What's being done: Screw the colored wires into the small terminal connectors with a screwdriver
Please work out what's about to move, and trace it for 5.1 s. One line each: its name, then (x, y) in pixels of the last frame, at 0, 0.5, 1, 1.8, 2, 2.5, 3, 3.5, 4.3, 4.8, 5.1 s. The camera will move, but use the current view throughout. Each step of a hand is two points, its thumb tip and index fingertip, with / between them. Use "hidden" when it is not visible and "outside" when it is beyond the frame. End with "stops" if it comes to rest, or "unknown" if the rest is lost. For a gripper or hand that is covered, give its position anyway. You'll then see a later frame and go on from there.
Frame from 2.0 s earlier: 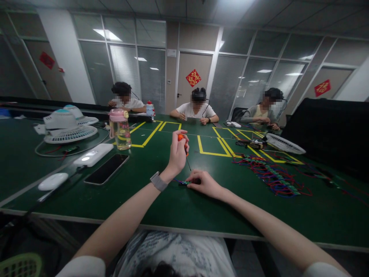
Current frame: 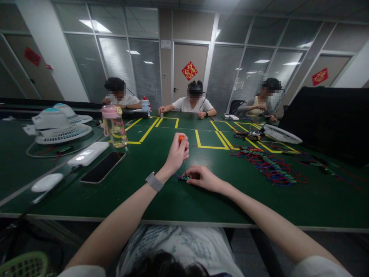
orange and black screwdriver: (183, 152) (193, 155) (191, 157) (192, 158) (192, 159) (193, 159) (193, 159) (192, 159) (193, 158) (193, 158) (190, 159)
left hand: (190, 137)/(188, 140) (197, 143)/(204, 145) (138, 156)/(133, 147) (128, 165)/(124, 157) (129, 165)/(124, 158) (139, 168)/(135, 159) (145, 173)/(141, 162) (147, 177)/(140, 163) (170, 162)/(172, 153) (192, 155)/(197, 144) (192, 155)/(197, 145)
right hand: (187, 182)/(183, 179) (185, 162)/(186, 162) (185, 161)/(184, 162) (185, 164)/(184, 164) (186, 164)/(184, 164) (186, 165)/(185, 164) (186, 165)/(184, 164) (186, 164)/(184, 164) (186, 163)/(184, 162) (186, 164)/(182, 164) (183, 168)/(180, 168)

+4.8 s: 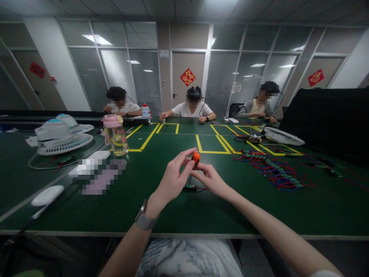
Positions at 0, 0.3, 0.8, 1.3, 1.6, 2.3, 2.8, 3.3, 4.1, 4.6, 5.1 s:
orange and black screwdriver: (194, 165) (191, 166) (183, 168) (195, 165) (189, 162) (190, 163) (189, 162) (186, 164) (187, 162) stops
left hand: (193, 162)/(197, 151) (193, 162)/(197, 152) (179, 157)/(185, 151) (206, 152)/(208, 154) (193, 145)/(198, 146) (196, 150)/(199, 146) (193, 147)/(200, 145) (196, 150)/(193, 153) (186, 144)/(195, 146) (196, 151)/(195, 149) (194, 149)/(195, 143)
right hand: (188, 171)/(183, 171) (185, 176)/(182, 176) (188, 190)/(184, 186) (187, 190)/(185, 189) (188, 190)/(184, 186) stops

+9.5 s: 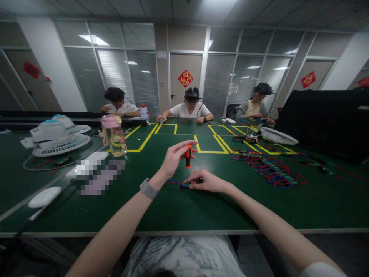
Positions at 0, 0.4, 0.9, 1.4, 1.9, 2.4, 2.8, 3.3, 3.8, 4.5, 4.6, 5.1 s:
left hand: (189, 146)/(196, 143) (194, 150)/(195, 147) (191, 147)/(194, 141) (187, 144)/(193, 140) (192, 148)/(194, 147) (195, 150)/(197, 145) (188, 146)/(194, 142) (189, 148)/(196, 147) (192, 150)/(195, 145) (192, 148)/(194, 143) (193, 150)/(194, 145) (186, 146)/(195, 144)

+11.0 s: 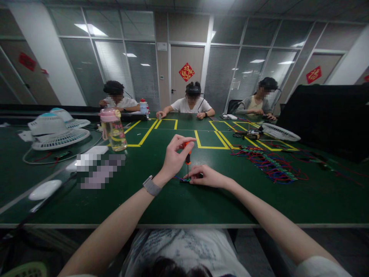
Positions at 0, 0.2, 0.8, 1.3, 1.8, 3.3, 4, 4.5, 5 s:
left hand: (193, 143)/(195, 141) (188, 141)/(196, 136) (186, 140)/(194, 138) (194, 145)/(195, 139) (189, 142)/(192, 136) (190, 142)/(195, 140) (191, 143)/(197, 140) (194, 145)/(196, 139) (190, 142)/(195, 135)

